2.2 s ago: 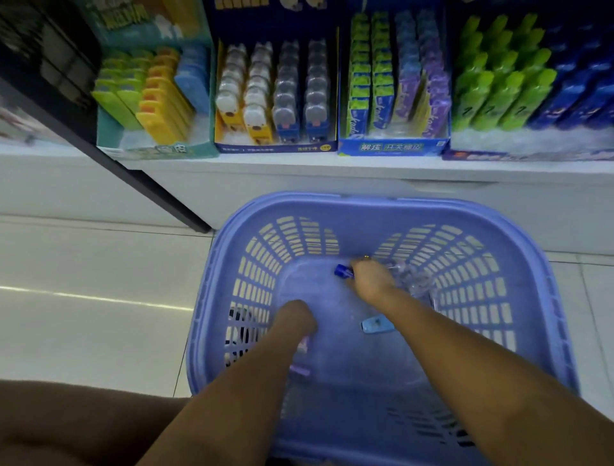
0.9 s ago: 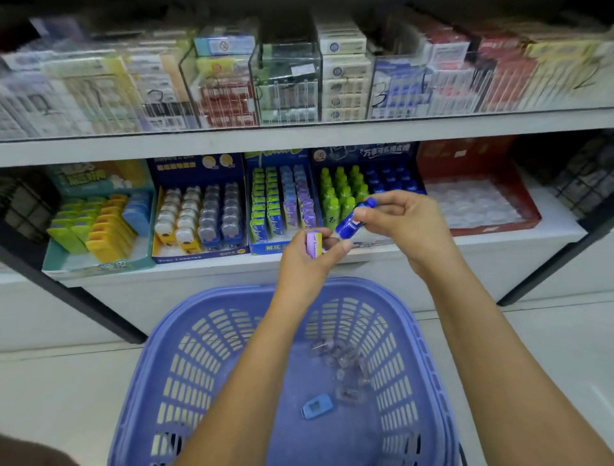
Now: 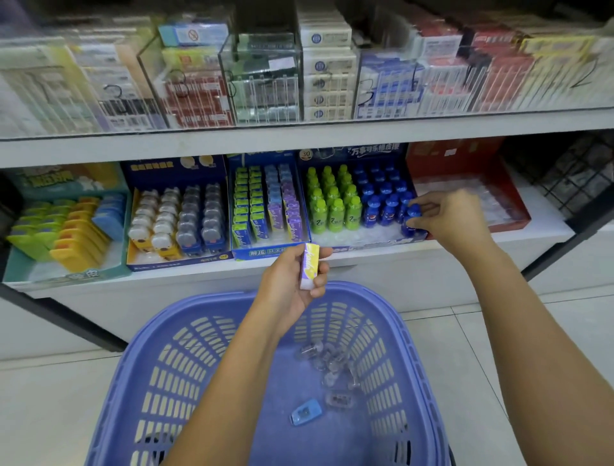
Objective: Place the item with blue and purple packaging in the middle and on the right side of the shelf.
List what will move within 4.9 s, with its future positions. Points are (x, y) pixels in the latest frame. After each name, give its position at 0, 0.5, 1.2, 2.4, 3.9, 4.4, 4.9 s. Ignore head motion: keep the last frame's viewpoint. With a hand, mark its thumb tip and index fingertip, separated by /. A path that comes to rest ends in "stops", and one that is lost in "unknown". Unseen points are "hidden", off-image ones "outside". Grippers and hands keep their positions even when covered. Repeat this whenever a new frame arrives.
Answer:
purple and yellow eraser pack: (309, 265) (278, 259) (276, 220) (279, 226) stops
purple and yellow eraser pack: hidden hidden hidden outside (292, 244) (282, 229) (280, 227)
light blue flat eraser case: (305, 413) (305, 413) (305, 413) (301, 416) (326, 241) (341, 236) (339, 236)
left hand: (307, 247)/(335, 254) (273, 248)/(282, 243) (276, 271)/(265, 232) outside (290, 244)/(291, 238) (283, 224)/(280, 211) (282, 228)/(282, 217)
right hand: (409, 223)/(410, 207) (286, 251)/(298, 237) (278, 211)/(279, 204) (315, 420)/(302, 399) (313, 241)/(321, 245) (327, 237)/(332, 230) (339, 229)/(333, 221)

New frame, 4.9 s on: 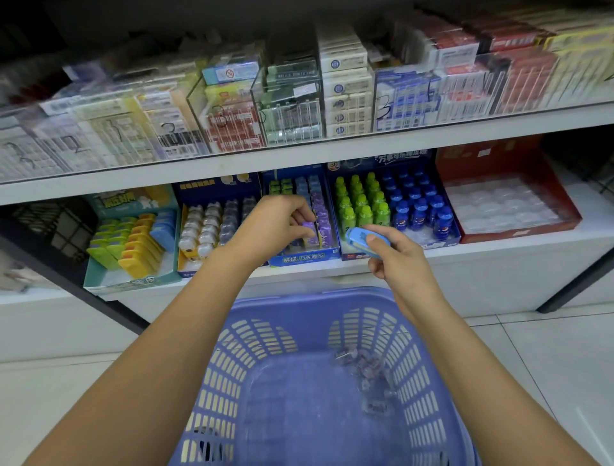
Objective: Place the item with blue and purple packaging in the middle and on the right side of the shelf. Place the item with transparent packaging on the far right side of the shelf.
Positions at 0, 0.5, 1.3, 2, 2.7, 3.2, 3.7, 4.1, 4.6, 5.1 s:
light blue flat eraser case: (366, 241) (356, 244) (343, 244) (218, 248) (156, 245) (161, 246) stops
clear plastic correction tape: (345, 356) (345, 356) (345, 356) (345, 356) (345, 356) (345, 356) (345, 356) (345, 359) (342, 353) (419, 228)
clear plastic correction tape: (369, 366) (369, 366) (369, 366) (369, 366) (369, 366) (369, 366) (369, 366) (361, 364) (358, 342) (513, 191)
left hand: (312, 234)/(312, 224) (313, 238)/(312, 227) (313, 239)/(311, 227) (227, 250)/(233, 247) (183, 288)/(167, 260) (176, 284)/(165, 259) (304, 332)/(311, 324) (342, 368)/(344, 347) (353, 359)/(351, 362) (424, 227)/(419, 216)
right hand: (366, 234)/(360, 227) (359, 239)/(363, 232) (351, 244)/(352, 232) (234, 239)/(231, 226) (156, 235)/(164, 231) (164, 231)/(169, 225) (343, 356)/(348, 366) (366, 361)/(365, 353) (359, 342)/(348, 330) (519, 196)/(508, 181)

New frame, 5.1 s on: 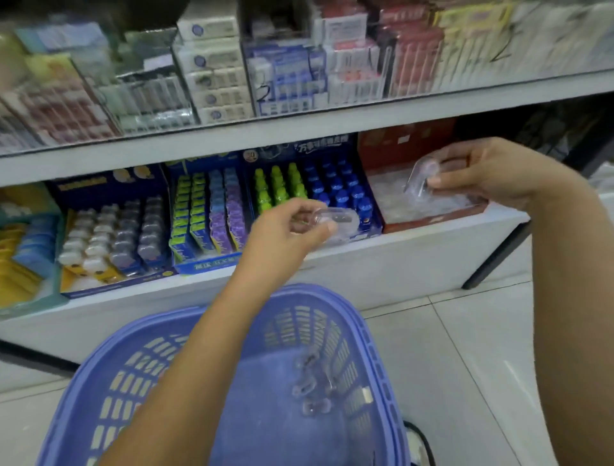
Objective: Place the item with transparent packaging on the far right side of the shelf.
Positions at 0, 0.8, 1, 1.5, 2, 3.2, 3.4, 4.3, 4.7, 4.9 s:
clear plastic correction tape: (332, 224) (378, 167) (378, 172) (377, 169) stops
clear plastic correction tape: (421, 181) (400, 162) (395, 168) (396, 165) stops
clear plastic correction tape: (304, 386) (304, 386) (304, 386) (304, 386) (297, 384) (266, 348) (290, 305) (378, 172) (380, 181) (385, 180)
clear plastic correction tape: (329, 380) (329, 380) (329, 380) (329, 380) (322, 382) (251, 319) (284, 247) (402, 171) (398, 179) (399, 178)
left hand: (335, 224)/(329, 212) (380, 157)/(383, 161) (377, 154)/(375, 156) (342, 234)/(341, 238) (296, 394)/(297, 387) (266, 336)/(267, 343) (284, 290)/(291, 296) (381, 175)/(381, 157) (384, 167)/(384, 157) (378, 170)/(378, 167)
right hand: (427, 186)/(419, 171) (410, 163)/(394, 153) (404, 166)/(389, 155) (348, 216)/(362, 216) (295, 385)/(305, 374) (242, 332)/(226, 323) (278, 258)/(267, 237) (413, 175)/(401, 154) (411, 178)/(400, 166) (410, 177)/(399, 174)

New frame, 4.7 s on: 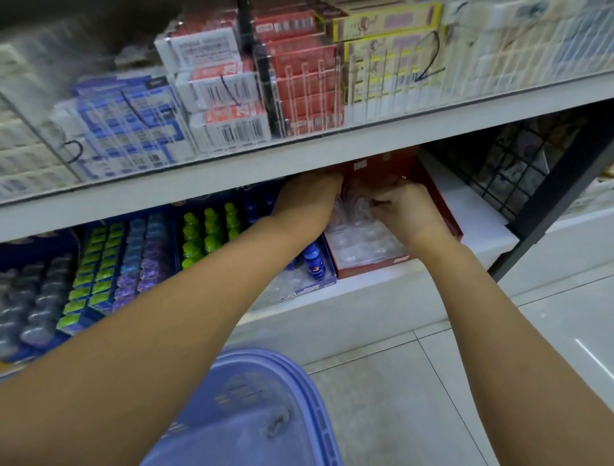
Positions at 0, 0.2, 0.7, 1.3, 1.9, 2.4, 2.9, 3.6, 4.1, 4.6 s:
clear plastic correction tape: outside outside outside outside outside (198, 434) (261, 297) (344, 205) (345, 220) (348, 225)
clear plastic correction tape: (276, 422) (276, 422) (276, 422) (275, 425) (270, 414) (218, 362) (309, 263) (384, 200) (377, 212) (371, 216)
left hand: (338, 199)/(337, 186) (331, 202)/(333, 197) (249, 380)/(233, 369) outside outside (178, 430)/(183, 447) (239, 290)/(267, 316) (349, 202)/(345, 178) (344, 224)/(347, 198) (341, 213)/(341, 206)
right hand: (372, 207)/(359, 193) (370, 207)/(359, 203) (239, 327)/(255, 326) (279, 442)/(274, 426) (266, 428)/(269, 416) (215, 369)/(191, 352) (316, 267)/(316, 246) (384, 204)/(383, 187) (378, 218)/(368, 197) (376, 221)/(364, 203)

